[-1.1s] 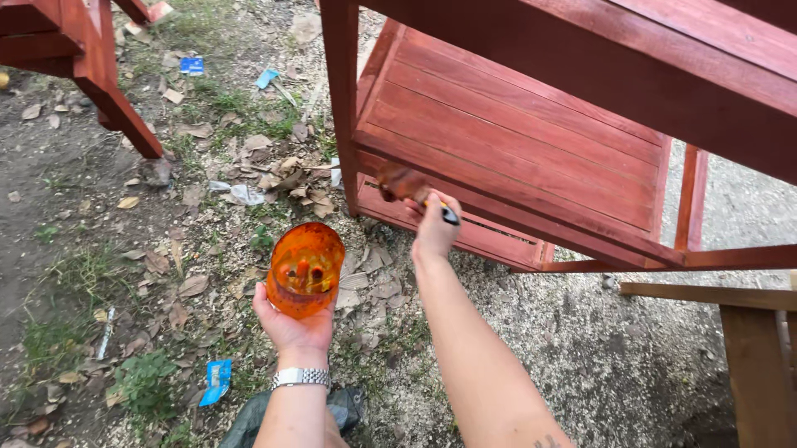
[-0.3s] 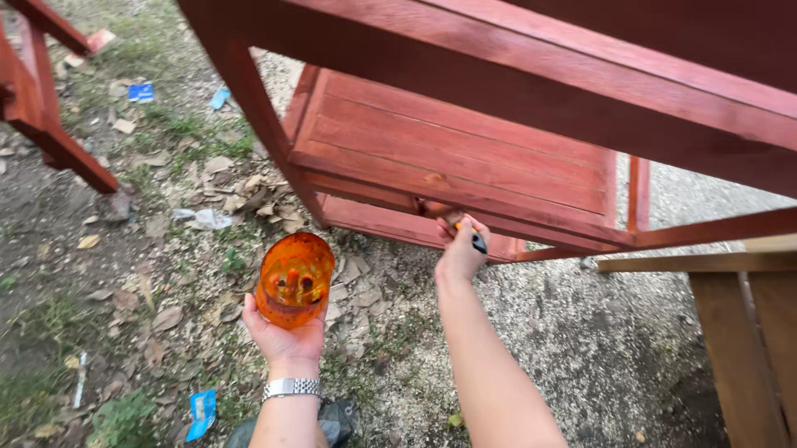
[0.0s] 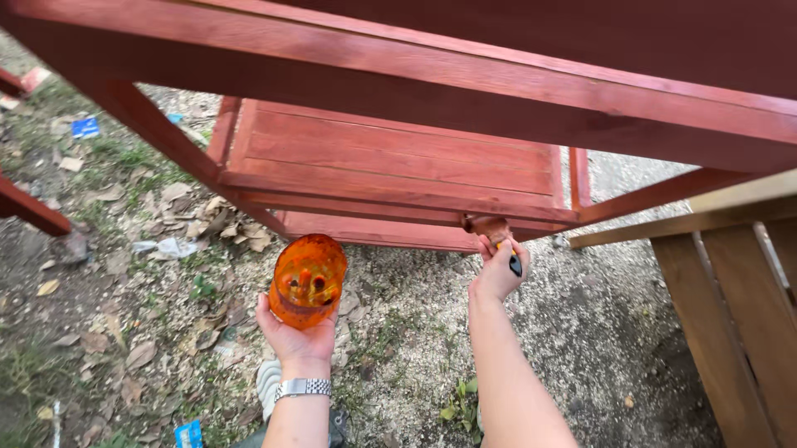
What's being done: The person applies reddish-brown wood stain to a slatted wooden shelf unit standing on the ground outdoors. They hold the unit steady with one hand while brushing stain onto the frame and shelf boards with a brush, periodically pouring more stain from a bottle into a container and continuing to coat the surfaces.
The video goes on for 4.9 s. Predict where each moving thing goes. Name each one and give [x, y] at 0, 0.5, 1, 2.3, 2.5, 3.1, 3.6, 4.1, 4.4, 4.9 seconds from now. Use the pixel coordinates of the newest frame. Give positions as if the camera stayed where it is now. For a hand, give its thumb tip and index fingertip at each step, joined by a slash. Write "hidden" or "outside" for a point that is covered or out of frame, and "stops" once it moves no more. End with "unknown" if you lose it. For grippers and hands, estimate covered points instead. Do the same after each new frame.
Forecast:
orange-stained plastic container: [306, 280] [339, 271] [383, 271] [416, 267] [416, 264] [424, 261] [445, 248] [451, 242] [431, 252] [440, 242]
cloth-wrapped paintbrush: [496, 236] [443, 237] [514, 255] [538, 269] [513, 251] [554, 231] [564, 235] [640, 226] [571, 226] [651, 204]
left hand: [260, 298]/[286, 269] [293, 281]/[316, 258] [343, 276]/[363, 257] [379, 265]/[398, 251] [378, 262]/[398, 246] [385, 260]/[405, 244] [402, 244]/[424, 229] [405, 238]/[426, 222] [387, 250]/[409, 234] [394, 236]/[419, 217]
right hand: [506, 240]/[508, 240] [453, 240]/[453, 237] [500, 284]/[500, 280] [519, 303]/[517, 284] [502, 283]/[495, 266] [533, 260]/[532, 254] [538, 256]/[542, 247] [598, 254]/[602, 244] [521, 250]/[525, 239] [587, 219]/[592, 211]

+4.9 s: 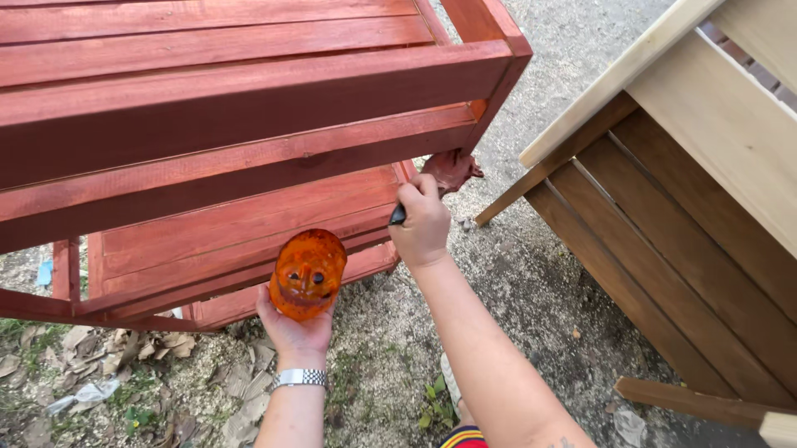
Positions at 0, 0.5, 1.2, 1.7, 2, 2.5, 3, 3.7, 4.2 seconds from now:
orange-stained plastic container: [308, 274] [307, 287] [375, 282] [377, 273] [380, 257] [376, 244] [379, 229] [371, 225] [374, 212]
cloth-wrapped paintbrush: [438, 182] [415, 239] [449, 268] [435, 222] [460, 186] [456, 224] [494, 146] [491, 182] [480, 182]
left hand: [259, 287]/[283, 261] [261, 302]/[282, 277] [336, 286]/[358, 269] [337, 276]/[358, 260] [339, 258]/[362, 240] [335, 249]/[356, 232] [335, 231]/[359, 214] [326, 227]/[349, 207] [327, 215]/[354, 198]
right hand: [404, 210]/[401, 204] [398, 261]/[398, 257] [463, 297]/[470, 267] [439, 233]/[436, 220] [466, 203]/[463, 181] [460, 243]/[459, 220] [502, 171]/[499, 142] [492, 220]/[498, 189] [478, 210]/[485, 182]

